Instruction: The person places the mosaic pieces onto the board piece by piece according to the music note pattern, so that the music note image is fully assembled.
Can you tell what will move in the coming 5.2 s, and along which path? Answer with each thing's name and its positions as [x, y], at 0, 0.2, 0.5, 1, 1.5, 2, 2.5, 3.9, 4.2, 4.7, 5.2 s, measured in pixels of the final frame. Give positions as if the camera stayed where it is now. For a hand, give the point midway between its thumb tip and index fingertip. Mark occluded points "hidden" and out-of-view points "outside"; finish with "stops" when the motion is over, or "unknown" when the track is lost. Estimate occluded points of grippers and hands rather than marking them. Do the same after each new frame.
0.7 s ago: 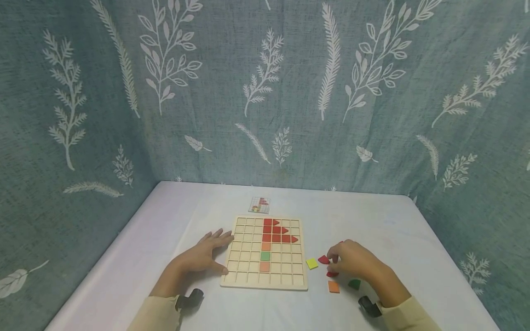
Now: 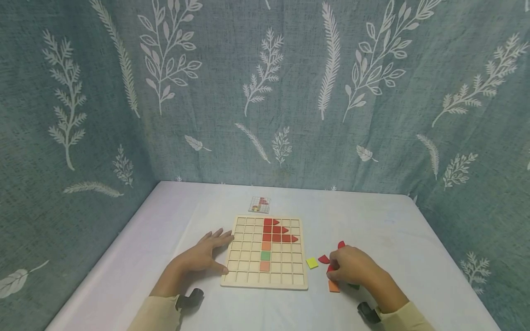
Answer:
red quarter-circle tile: [330, 270] [327, 268] [316, 267] [300, 267] [280, 270] [266, 275] stops
right hand: [323, 273] [320, 271] [309, 272] [293, 271] [277, 274] [263, 279] [263, 276] [272, 270] [294, 263] [320, 252] [337, 248]

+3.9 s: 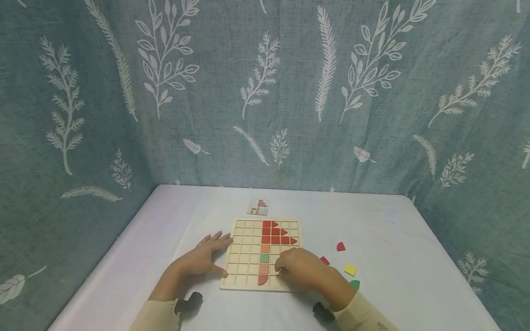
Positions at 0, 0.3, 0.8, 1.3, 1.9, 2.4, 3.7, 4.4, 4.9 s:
red quarter-circle tile: [340, 246] [340, 246] [340, 247] [341, 247] [338, 248] [332, 245] [274, 252] [257, 254] [254, 254]
right hand: [272, 272] [293, 265] [319, 253] [336, 249] [330, 251] [323, 249] [266, 256] [251, 258] [248, 259]

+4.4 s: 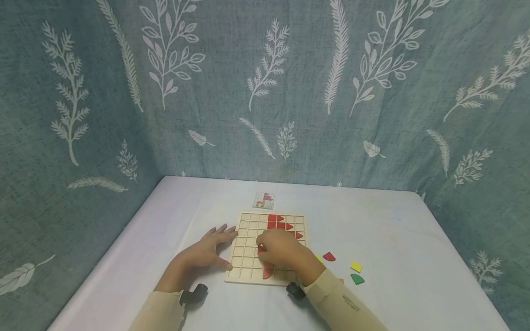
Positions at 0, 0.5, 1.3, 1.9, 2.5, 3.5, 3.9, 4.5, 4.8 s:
right hand: [256, 252] [253, 253] [254, 256] [257, 246] [280, 244] [317, 245] [330, 251] [333, 262] [336, 263]

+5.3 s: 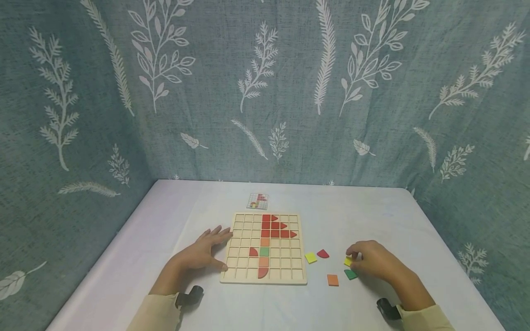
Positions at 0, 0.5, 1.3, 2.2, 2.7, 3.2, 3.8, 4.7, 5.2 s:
yellow square tile: [349, 261] [346, 260] [300, 252] [260, 257] [253, 261] stops
right hand: [341, 261] [338, 260] [293, 253] [254, 260] [249, 263] [248, 266] [248, 265] [265, 262] [291, 253]

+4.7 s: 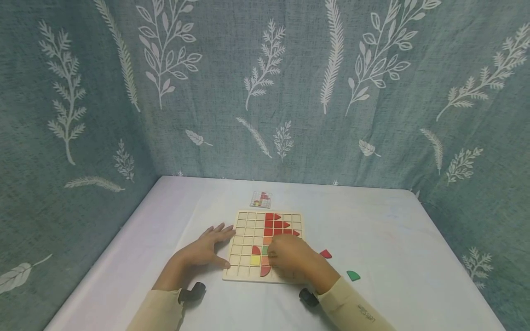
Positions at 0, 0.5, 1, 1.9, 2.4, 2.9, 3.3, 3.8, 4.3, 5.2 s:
yellow square tile: hidden hidden [314, 257] [310, 254] [291, 254] [264, 261] [254, 269] stops
right hand: [267, 260] [294, 252] [305, 257] [303, 256] [287, 257] [262, 266] [253, 272] [250, 273] [249, 274] [282, 260]

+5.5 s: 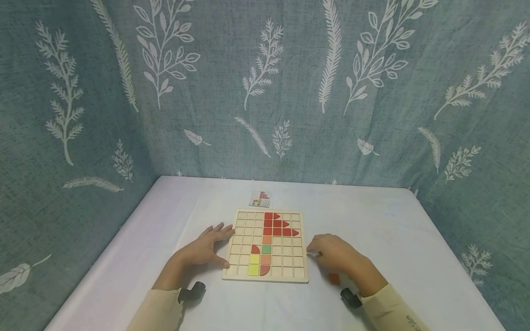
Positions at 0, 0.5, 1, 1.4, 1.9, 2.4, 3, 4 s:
red quarter-circle tile: hidden [326, 250] [327, 251] [326, 252] [317, 248] [288, 244] [261, 247] [245, 249]
right hand: [304, 253] [318, 254] [320, 252] [318, 255] [309, 250] [280, 247] [255, 247] [240, 248]

